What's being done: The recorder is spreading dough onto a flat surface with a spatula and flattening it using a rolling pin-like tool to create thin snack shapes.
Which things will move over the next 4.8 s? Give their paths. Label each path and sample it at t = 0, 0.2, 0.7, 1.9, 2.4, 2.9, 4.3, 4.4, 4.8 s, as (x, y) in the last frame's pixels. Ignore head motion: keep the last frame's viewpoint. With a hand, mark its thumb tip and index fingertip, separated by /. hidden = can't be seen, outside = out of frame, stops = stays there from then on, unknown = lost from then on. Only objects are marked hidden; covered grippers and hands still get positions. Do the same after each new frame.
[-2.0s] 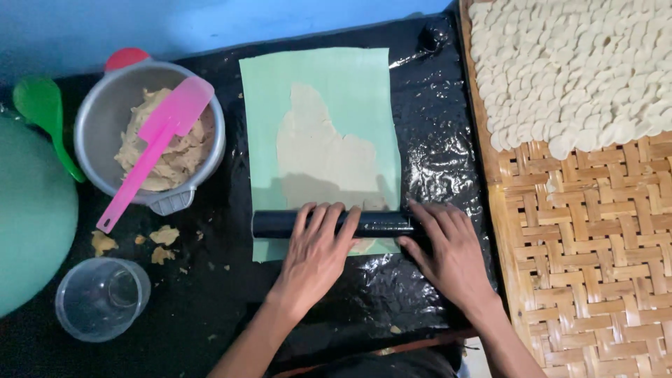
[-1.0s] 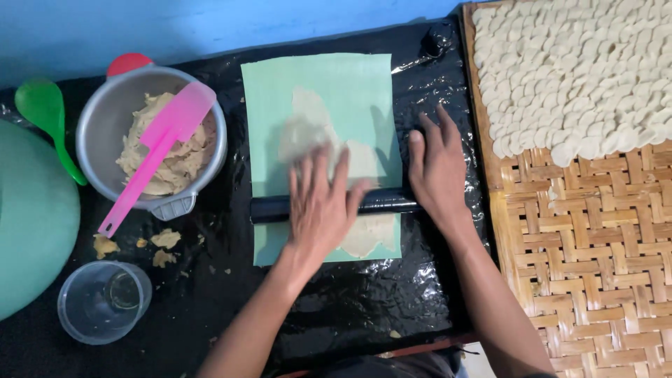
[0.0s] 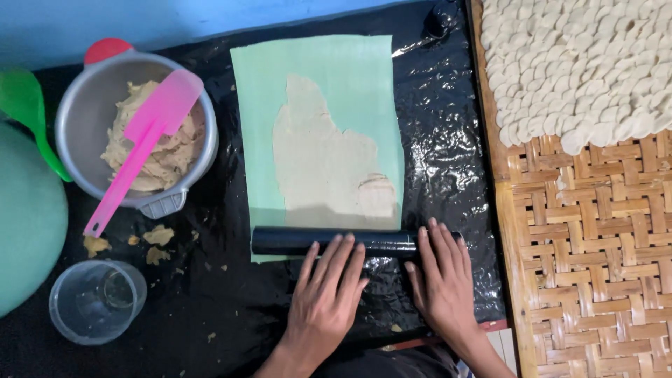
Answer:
black rolling pin: (349, 243) (346, 242) (348, 215) (347, 201) (345, 199) (345, 172) (350, 206) (350, 200) (353, 187)
left hand: (365, 283)/(358, 247) (356, 264)/(352, 228) (372, 206)/(346, 166) (374, 197)/(346, 149) (359, 202)/(340, 166) (357, 121)/(324, 78) (365, 195)/(350, 153) (370, 179)/(359, 135) (380, 127)/(354, 77)
right hand: (410, 263)/(424, 229) (413, 254)/(421, 221) (407, 189)/(419, 154) (401, 176)/(417, 139) (398, 191)/(412, 155) (379, 118)/(400, 70) (403, 187)/(411, 151) (404, 174)/(410, 140) (412, 124)/(434, 90)

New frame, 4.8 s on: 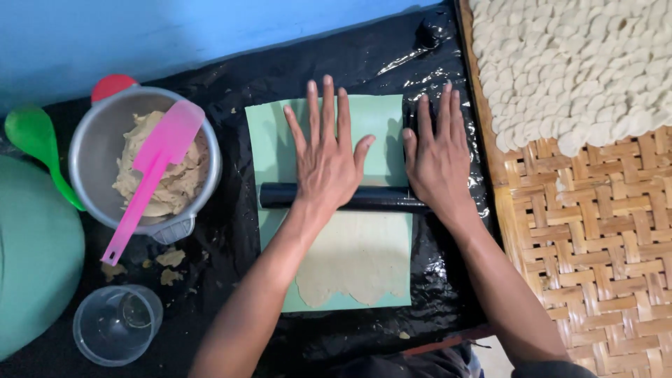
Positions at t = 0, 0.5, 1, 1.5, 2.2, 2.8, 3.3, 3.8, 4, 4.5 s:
black rolling pin: (353, 197) (354, 227) (350, 198) (352, 167) (368, 201) (351, 224) (348, 172) (349, 173) (364, 204) (372, 209)
left hand: (375, 138)/(345, 91) (356, 246)/(353, 217) (359, 185)/(344, 149) (368, 105)/(338, 60) (372, 222)/(363, 188) (361, 235)/(340, 192) (360, 126)/(321, 83) (353, 194)/(348, 164) (362, 226)/(354, 194) (156, 186)/(136, 164)
right hand: (407, 132)/(426, 97) (414, 208)/(426, 179) (391, 187)/(410, 148) (394, 110)/(415, 67) (403, 147)/(395, 118) (390, 221)/(398, 184) (393, 110)/(409, 81) (421, 108)/(413, 104) (398, 148)/(390, 143) (288, 159)/(288, 143)

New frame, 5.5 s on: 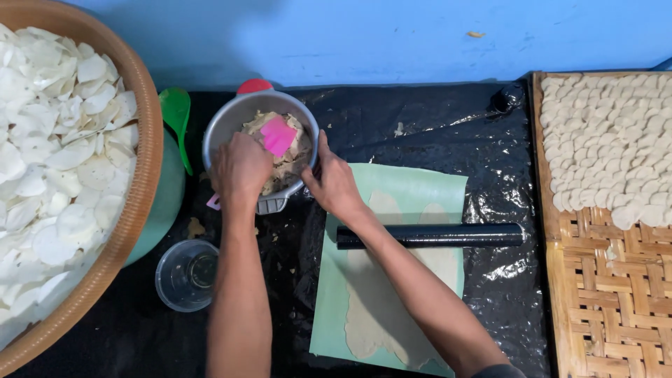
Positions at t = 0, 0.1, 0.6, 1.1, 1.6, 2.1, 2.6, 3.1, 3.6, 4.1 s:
black rolling pin: (430, 235) (430, 235) (430, 235) (408, 238) (404, 192) (400, 193) (403, 188) (408, 191) (403, 221) (400, 230)
pink spatula: (255, 159) (256, 159) (280, 167) (318, 233) (368, 250) (358, 243) (299, 174) (273, 148) stops
left hand: (260, 151)/(255, 152) (264, 149)/(261, 151) (267, 156)/(268, 164) (305, 239)/(303, 238) (359, 263)/(370, 240) (340, 260)/(376, 234) (286, 202)/(306, 167) (374, 211)/(375, 180) (380, 233)/(387, 202) (395, 239)/(378, 198)
right hand: (305, 170)/(327, 130) (305, 169)/(326, 131) (303, 166)/(327, 133) (457, 256)/(475, 198) (444, 163)/(445, 141) (443, 163)/(443, 143) (441, 163)/(441, 144) (443, 174)/(446, 153) (448, 232)/(463, 204) (444, 235)/(456, 203)

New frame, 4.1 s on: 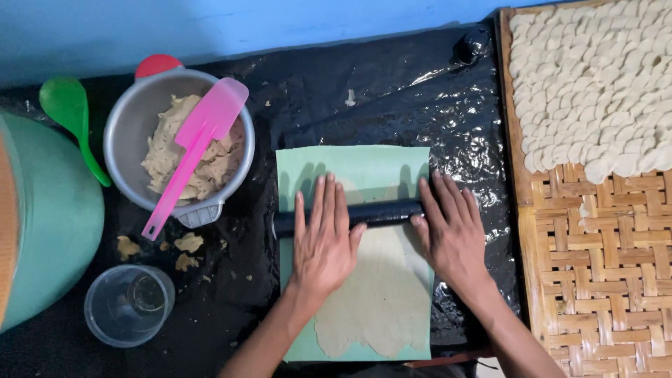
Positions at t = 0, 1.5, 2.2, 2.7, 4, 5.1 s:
black rolling pin: (368, 215) (359, 221) (361, 225) (358, 231) (357, 210) (366, 203)
left hand: (363, 227)/(339, 186) (378, 216)/(353, 172) (363, 236)/(351, 203) (362, 245)/(351, 212) (366, 214)/(350, 176) (364, 215)/(350, 176)
right hand: (415, 217)/(424, 180) (402, 182)/(402, 144) (399, 221)/(414, 180) (396, 235)/(418, 190) (395, 197)/(414, 154) (393, 199)/(409, 159)

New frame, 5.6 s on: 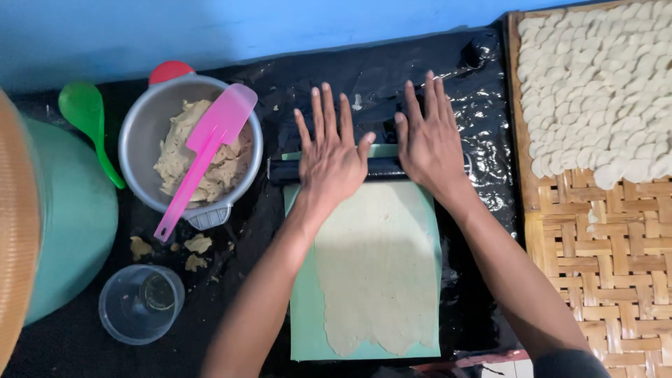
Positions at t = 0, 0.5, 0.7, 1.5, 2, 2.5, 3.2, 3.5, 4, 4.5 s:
black rolling pin: (368, 169) (363, 161) (370, 159) (367, 179) (381, 215) (274, 191) (261, 220) stops
pink spatula: (207, 155) (207, 155) (207, 155) (207, 155) (207, 155) (207, 155) (169, 186) (169, 195) (201, 170) (205, 172)
left hand: (372, 136)/(342, 97) (367, 166)/(353, 144) (359, 180)/(354, 145) (356, 214)/(346, 176) (349, 242)/(343, 210) (271, 259)/(243, 239) (170, 175)/(167, 178) (171, 187)/(173, 192) (209, 156)/(207, 168) (203, 171)/(211, 170)
right hand: (399, 118)/(412, 82) (414, 73)/(420, 56) (420, 65)/(423, 60) (405, 183)/(424, 143) (461, 218)/(449, 205) (421, 154)/(425, 139) (266, 170)/(268, 147) (241, 159)/(253, 117) (250, 157)/(260, 112) (252, 148)/(258, 108)

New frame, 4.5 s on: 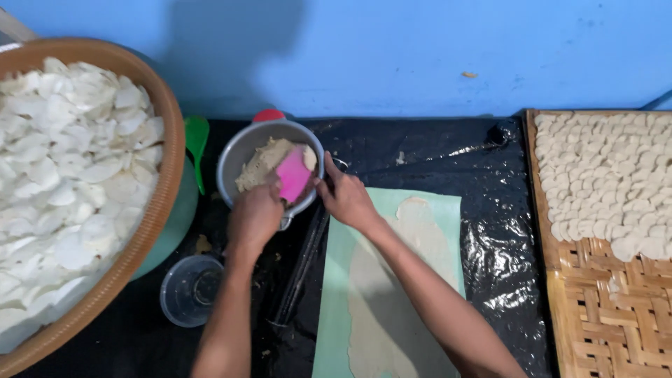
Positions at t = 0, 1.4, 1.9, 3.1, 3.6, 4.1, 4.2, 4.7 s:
black rolling pin: (309, 244) (309, 244) (309, 244) (315, 228) (382, 224) (416, 216) (415, 214) (417, 246)
pink spatula: (276, 196) (392, 244) (402, 241) (289, 179) stops
left hand: (275, 194)/(278, 197) (383, 258)/(407, 226) (403, 257)/(427, 227) (331, 240)/(311, 230) (372, 249)/(366, 214) (420, 224)/(432, 198) (424, 226)/(437, 196) (412, 273)/(429, 246)
right hand: (319, 181)/(328, 152) (460, 201)/(457, 202) (460, 200)/(458, 201) (459, 199)/(456, 198) (490, 186)/(476, 185) (479, 193)/(484, 180) (481, 197)/(489, 175) (477, 271)/(494, 235)

